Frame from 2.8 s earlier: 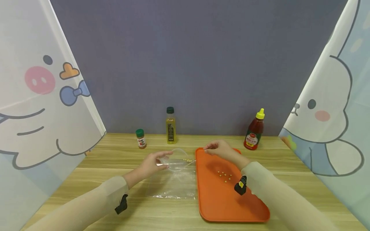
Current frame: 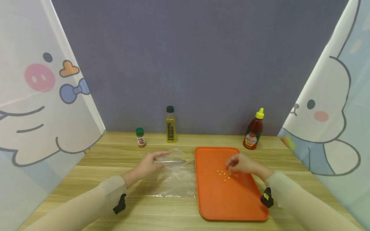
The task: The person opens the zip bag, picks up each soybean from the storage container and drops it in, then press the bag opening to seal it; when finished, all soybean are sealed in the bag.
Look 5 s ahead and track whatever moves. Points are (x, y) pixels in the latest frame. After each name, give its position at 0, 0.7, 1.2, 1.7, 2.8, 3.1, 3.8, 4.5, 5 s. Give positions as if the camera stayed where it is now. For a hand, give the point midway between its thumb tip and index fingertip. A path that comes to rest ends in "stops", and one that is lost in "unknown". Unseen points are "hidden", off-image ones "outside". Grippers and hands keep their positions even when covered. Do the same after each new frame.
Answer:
soybean: (230, 175) (230, 174) (229, 175) (226, 163) (178, 151) (177, 150) hidden hidden hidden
right hand: (229, 173) (232, 179) (230, 178) (227, 166) (176, 155) (175, 153) (196, 151) (221, 163) (222, 175)

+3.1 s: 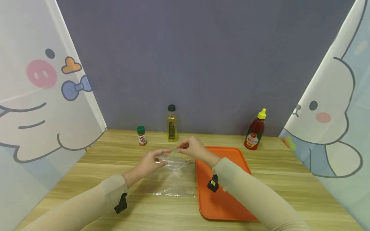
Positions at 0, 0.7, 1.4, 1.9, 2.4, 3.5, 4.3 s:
soybean: (223, 171) (223, 171) (223, 171) (223, 171) (223, 171) (209, 151) (179, 148)
right hand: (176, 152) (197, 151) (222, 163) (223, 175) (224, 176) (209, 155) (177, 151)

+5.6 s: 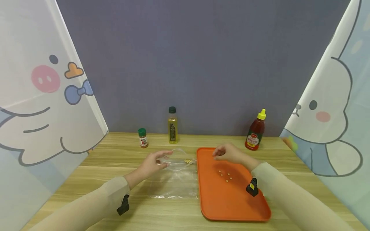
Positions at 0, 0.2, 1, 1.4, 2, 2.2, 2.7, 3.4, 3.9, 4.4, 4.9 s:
soybean: (228, 174) (228, 174) (228, 173) (229, 173) (215, 157) (204, 152) (183, 152) hidden hidden hidden hidden
right hand: (215, 161) (220, 164) (229, 177) (230, 177) (215, 159) (204, 155) (181, 155) (182, 152) (207, 154) (224, 165) (231, 181)

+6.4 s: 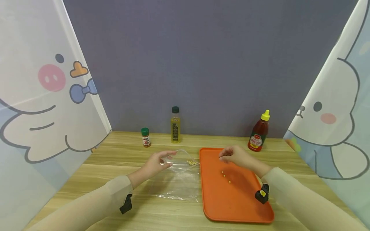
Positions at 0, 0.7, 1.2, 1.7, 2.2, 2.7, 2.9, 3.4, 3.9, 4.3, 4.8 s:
soybean: (220, 158) (188, 150) (182, 149) hidden hidden hidden hidden hidden hidden hidden hidden
soybean: (222, 172) (222, 172) (222, 172) (222, 172) (222, 172) (222, 172) (222, 172) (222, 171) (213, 158) (197, 150) (183, 151)
right hand: (220, 161) (187, 152) (181, 151) (200, 149) (218, 158) (222, 172) (222, 174) (222, 175) (213, 160) (196, 153) (181, 154)

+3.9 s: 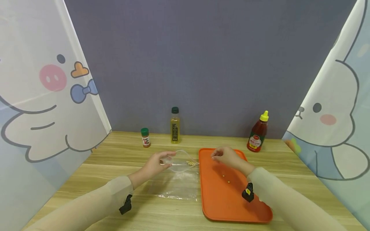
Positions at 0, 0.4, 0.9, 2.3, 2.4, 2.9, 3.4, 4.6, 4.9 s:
soybean: (212, 158) (196, 150) (182, 151) hidden hidden hidden hidden hidden hidden
soybean: (223, 176) (223, 176) (223, 176) (223, 176) (223, 176) (223, 176) (223, 172) (184, 153) (184, 152)
right hand: (212, 160) (196, 153) (181, 154) (219, 170) (221, 173) (223, 180) (222, 175) (182, 156) (182, 155)

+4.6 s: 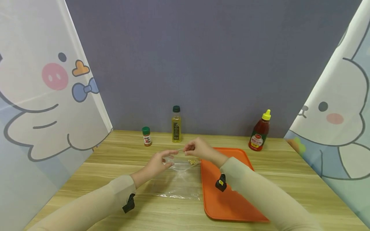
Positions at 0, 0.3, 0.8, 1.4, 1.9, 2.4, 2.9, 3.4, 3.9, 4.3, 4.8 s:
soybean: (230, 181) (230, 181) (230, 181) (230, 181) (230, 181) (230, 181) (228, 173) (212, 158) (192, 152) (185, 150) hidden
right hand: (183, 156) (183, 154) (200, 157) (225, 172) (230, 186) (230, 184) (228, 177) (212, 161) (191, 154) (183, 153) (192, 154)

